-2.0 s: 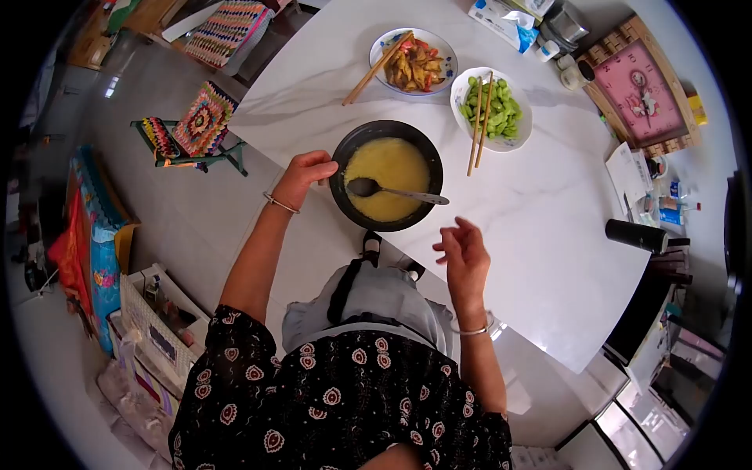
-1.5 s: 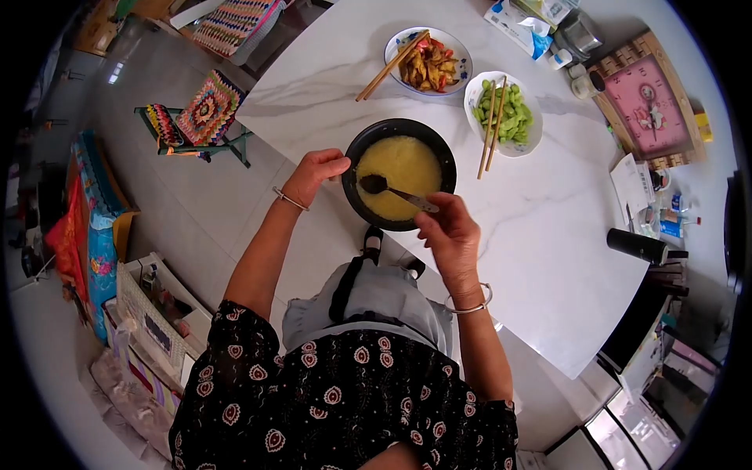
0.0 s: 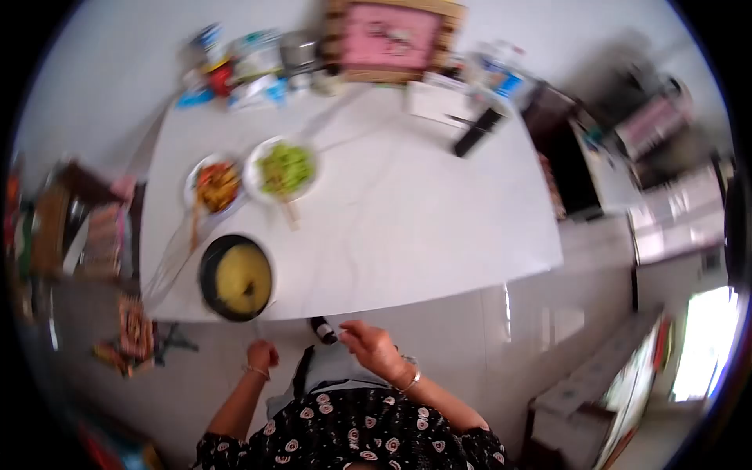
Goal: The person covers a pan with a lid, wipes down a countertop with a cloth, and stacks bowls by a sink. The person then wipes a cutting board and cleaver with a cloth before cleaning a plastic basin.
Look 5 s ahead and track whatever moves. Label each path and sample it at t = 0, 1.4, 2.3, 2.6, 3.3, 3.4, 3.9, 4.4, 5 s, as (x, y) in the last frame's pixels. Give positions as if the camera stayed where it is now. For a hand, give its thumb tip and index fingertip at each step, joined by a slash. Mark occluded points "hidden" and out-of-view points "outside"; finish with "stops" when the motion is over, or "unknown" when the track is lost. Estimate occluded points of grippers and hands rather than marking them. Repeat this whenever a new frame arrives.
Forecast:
left hand: (272, 343)/(273, 349) (541, 317)/(536, 313) (614, 297)/(612, 297) (620, 284)/(616, 284) (640, 276)/(637, 277) (640, 273)/(638, 274) (652, 258)/(650, 261) (656, 258)/(653, 259) (687, 234)/(687, 236)
right hand: (344, 336)/(344, 325) (607, 343)/(603, 341) (637, 284)/(634, 284) (643, 272)/(639, 273) (655, 279)/(651, 281) (657, 274)/(654, 275) (660, 272)/(658, 273) (665, 272)/(663, 273) (671, 247)/(669, 248)

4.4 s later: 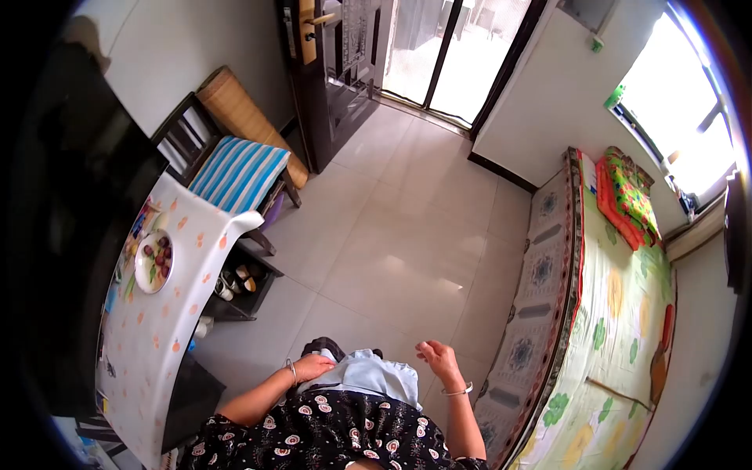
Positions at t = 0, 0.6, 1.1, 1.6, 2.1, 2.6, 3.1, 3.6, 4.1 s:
striped mesh door curtain panel: (414, 53) (414, 53) (414, 53) (414, 53) (414, 53) (414, 53) outside (419, 14) hidden
striped mesh door curtain panel: (479, 61) (479, 61) (479, 61) (479, 61) (479, 61) (479, 61) (533, 42) (515, 97) hidden
left hand: (332, 368)/(334, 367) (414, 107)/(427, 112) (499, 18)/(510, 19) outside outside (454, 8)/(456, 9) (451, 8)/(453, 8) (426, 19)/(424, 18) (450, 19)/(448, 20)
right hand: (422, 345)/(419, 348) (425, 186)/(423, 193) (458, 123)/(455, 129) (455, 79)/(452, 84) (464, 66)/(462, 71) (455, 21)/(455, 23) (496, 20)/(496, 22) (520, 53)/(519, 53) (512, 40)/(510, 41)

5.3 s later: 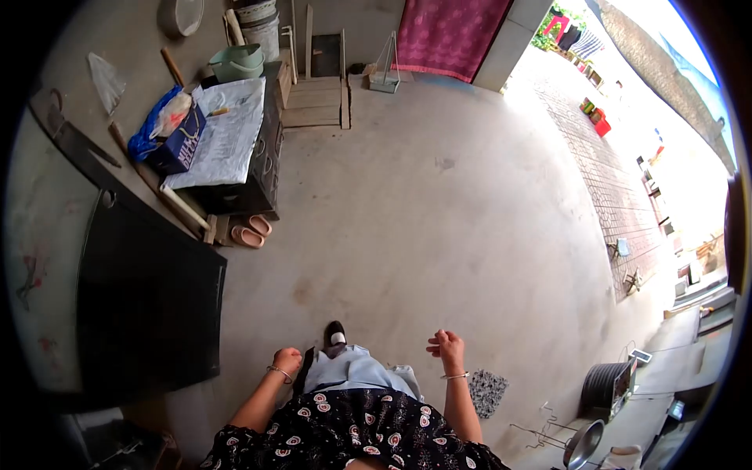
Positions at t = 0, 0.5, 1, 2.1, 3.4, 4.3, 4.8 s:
pink floral door curtain: (449, 38) (449, 38) (449, 38) (449, 38) outside outside outside
left hand: (300, 358)/(300, 354) (342, 228)/(342, 228) (374, 181)/(376, 181) (428, 85)/(429, 86) outside outside outside/(397, 1)
right hand: (440, 330)/(435, 334) (476, 249)/(470, 257) (490, 149)/(487, 155) (495, 77)/(494, 81) (466, 27)/(466, 29) outside outside

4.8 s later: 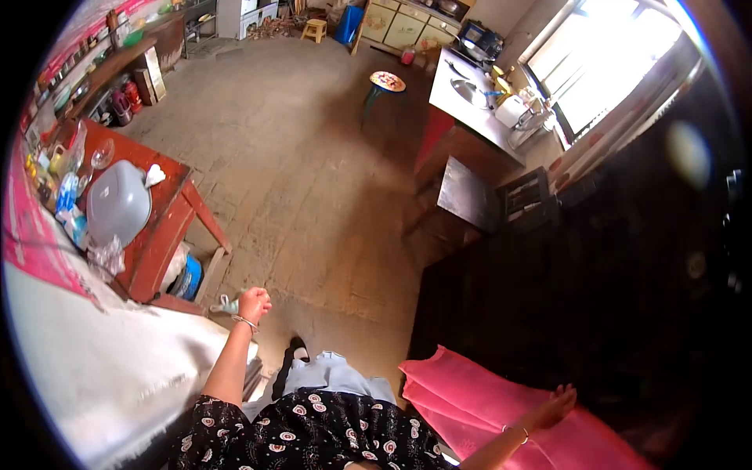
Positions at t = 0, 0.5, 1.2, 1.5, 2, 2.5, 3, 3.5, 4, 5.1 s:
pink floral door curtain: (505, 417) (522, 391) hidden hidden hidden (497, 81) stops
left hand: (266, 294)/(267, 291) (304, 218)/(305, 217) (307, 127)/(307, 128) (323, 88)/(322, 90) (326, 72)/(325, 75) (339, 43)/(338, 46) (359, 35)/(358, 38) (369, 30)/(368, 33) (382, 26)/(382, 28) (428, 38)/(427, 39)
right hand: (575, 389)/(574, 387) (495, 299)/(494, 300) (406, 123)/(404, 127) (400, 98)/(397, 102) (397, 65)/(396, 67) (396, 56)/(395, 59) (405, 52)/(404, 54) (410, 46)/(408, 47) (418, 45)/(417, 47) (474, 91)/(478, 94)

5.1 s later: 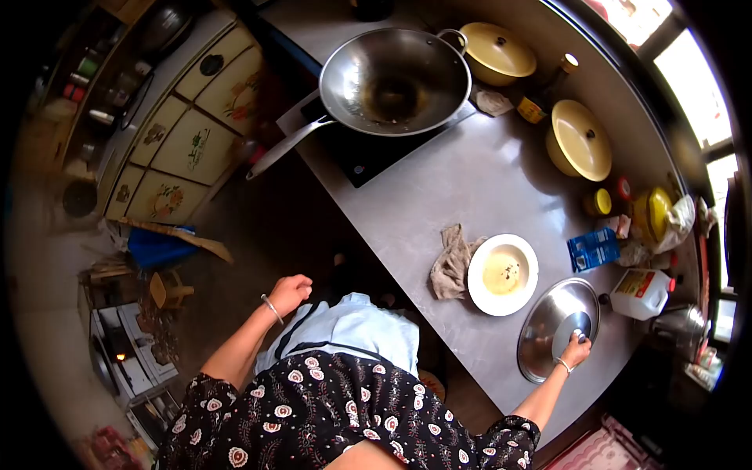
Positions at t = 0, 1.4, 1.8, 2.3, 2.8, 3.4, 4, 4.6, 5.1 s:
steel wok lid with knob: (559, 330) (391, 100) (419, 16) stops
steel wok with long handle: (395, 82) (395, 82) (395, 82) (389, 92) (383, 51) (406, 19) (420, 21) stops
black induction cooktop: (376, 139) (356, 158) (358, 155) (373, 154) (367, 124) (392, 90) (382, 84) (406, 50) (406, 50)
grey-brown rag: (452, 263) (452, 263) (452, 263) (452, 263) (452, 263) (452, 263) (452, 263) (457, 260) (430, 220)
left hand: (309, 289)/(310, 283) (303, 105)/(307, 108) (315, 107)/(322, 110) (312, 105)/(321, 111) (312, 69)/(320, 73) (346, 39)/(348, 43) (345, 27)/(350, 32) (334, 1)/(339, 0) (468, 114)/(483, 111)
right hand: (574, 334)/(586, 338) (376, 58)/(385, 37) (475, 99)/(486, 108) (442, 133)/(434, 133) (437, 79)/(425, 79) (459, 40)/(445, 43) (437, 74)/(440, 82) (444, 248)/(457, 242) (424, 214)/(429, 213)

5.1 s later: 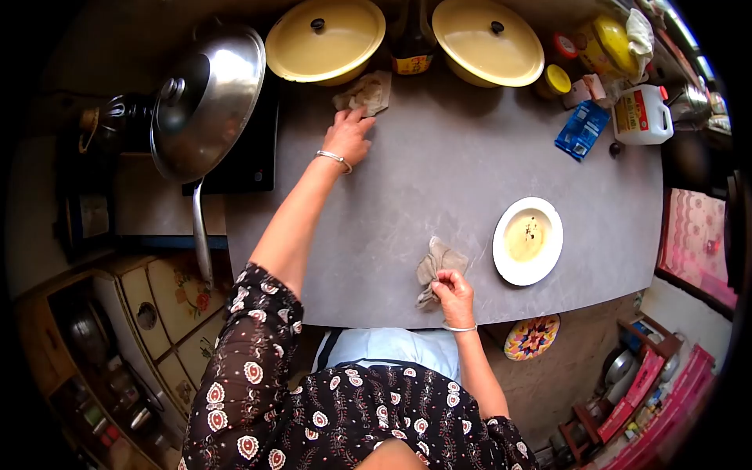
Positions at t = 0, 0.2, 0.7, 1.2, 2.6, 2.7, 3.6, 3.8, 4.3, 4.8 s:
stained white cloth: (364, 94) (364, 94) (369, 122) (327, 111) (387, 141) (329, 123) (298, 177) (283, 89) (329, 64) (349, 58)
left hand: (363, 143)/(372, 120) (361, 164)/(371, 142) (362, 164)/(374, 143) (364, 137)/(355, 110) (408, 177)/(401, 146) (359, 151)/(348, 125) (302, 196)/(300, 178) (286, 114)/(284, 88) (332, 79)/(337, 72) (339, 79)/(348, 69)
right hand: (433, 284)/(435, 277) (438, 290)/(441, 284) (435, 292)/(438, 288) (447, 271)/(445, 262) stops

